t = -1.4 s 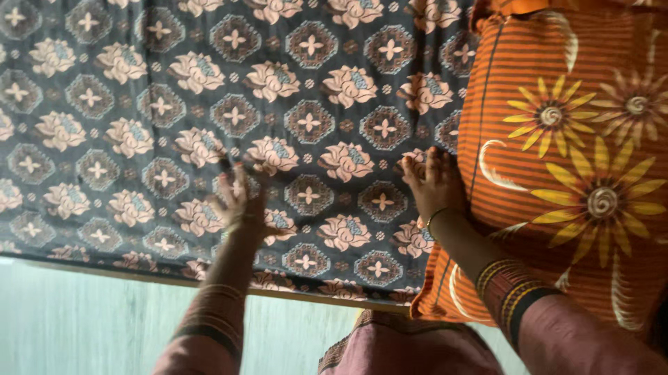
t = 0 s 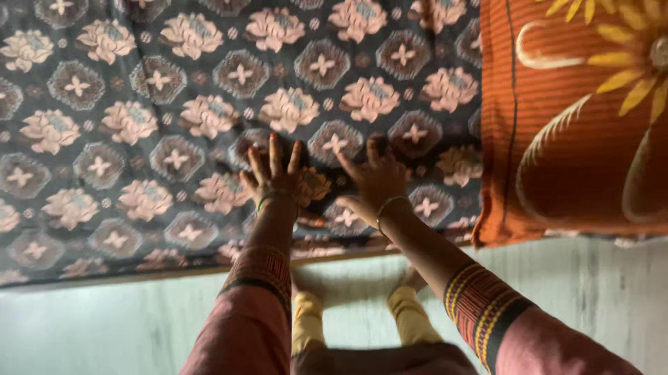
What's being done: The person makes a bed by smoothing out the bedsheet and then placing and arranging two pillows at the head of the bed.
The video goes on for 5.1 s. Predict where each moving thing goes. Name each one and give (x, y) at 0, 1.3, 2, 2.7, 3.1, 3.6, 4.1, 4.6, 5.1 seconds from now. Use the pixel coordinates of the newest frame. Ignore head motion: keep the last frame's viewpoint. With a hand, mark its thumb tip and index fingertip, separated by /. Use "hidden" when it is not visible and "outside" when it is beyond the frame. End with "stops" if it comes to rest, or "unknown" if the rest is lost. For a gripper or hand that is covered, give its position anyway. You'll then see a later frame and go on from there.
dark bedsheet with pink lotus print: (250, 125) (246, 166) (224, 168) (212, 167) (210, 163) (205, 174) (202, 192) (201, 197) (211, 194)
left hand: (315, 215)/(298, 141) (164, 253)/(168, 190) (245, 241)/(218, 187) (230, 267)/(211, 200) (210, 283)/(206, 208) (208, 274)/(187, 216) (202, 270)/(165, 213) (229, 250)/(222, 194) (177, 266)/(171, 199)
right hand: (347, 202)/(345, 152) (422, 234)/(406, 177) (425, 212)/(444, 193) (300, 245)/(286, 187) (311, 244)/(298, 188) (341, 217)/(330, 180) (265, 250)/(239, 198) (278, 255)/(244, 200) (300, 258)/(268, 206)

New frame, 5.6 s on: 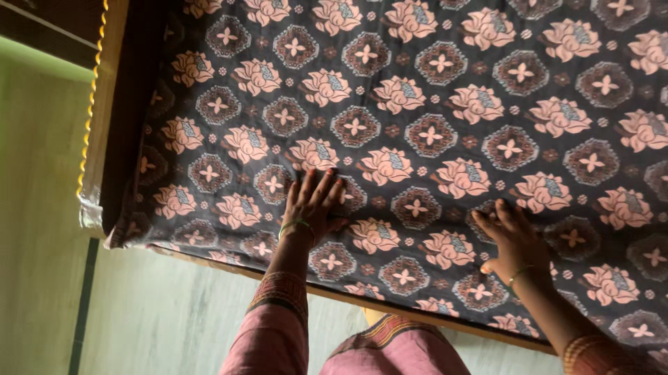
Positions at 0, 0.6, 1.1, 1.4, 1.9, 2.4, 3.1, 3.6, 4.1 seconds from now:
dark bedsheet with pink lotus print: (402, 151) (388, 172) (374, 179) (364, 178) (355, 181) (340, 181) (320, 181) (312, 188) (308, 193)
left hand: (345, 222)/(339, 179) (355, 206)/(343, 162) (302, 210)/(283, 167) (268, 214)/(240, 177) (258, 238)/(236, 212) (235, 269)/(228, 250) (220, 269)/(215, 269) (208, 274)/(209, 272) (211, 279)/(203, 286)
right hand: (484, 266)/(475, 209) (362, 207)/(367, 171) (390, 204)/(404, 168) (396, 193)/(424, 161) (331, 198)/(332, 169) (273, 205)/(277, 199) (235, 222)/(244, 224) (242, 213)/(232, 216) (249, 198)/(245, 199)

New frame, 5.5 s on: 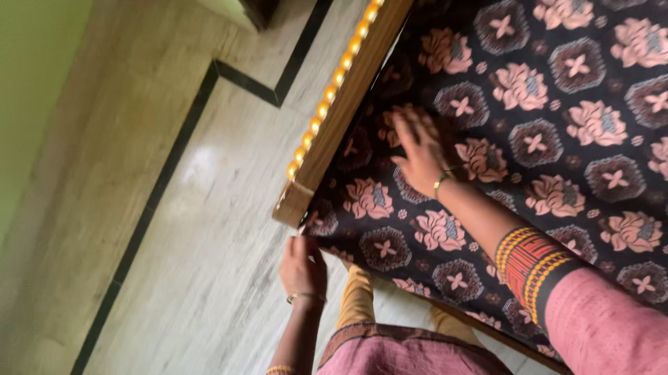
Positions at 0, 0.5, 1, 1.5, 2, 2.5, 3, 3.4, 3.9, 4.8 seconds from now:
dark bedsheet with pink lotus print: (511, 156) (632, 141) (640, 160) (574, 176) (543, 173) outside hidden hidden hidden hidden
left hand: (315, 241)/(311, 240) (380, 223)/(386, 206) (334, 247)/(313, 249) (332, 242)/(319, 245) (308, 229)/(302, 237) (336, 236)/(323, 251) (538, 159)/(494, 106) outside outside outside
right hand: (393, 159)/(398, 115) (444, 185)/(455, 117) (452, 185)/(467, 116) (447, 179)/(463, 108) (439, 172)/(452, 101) (493, 200)/(508, 162) outside outside outside outside

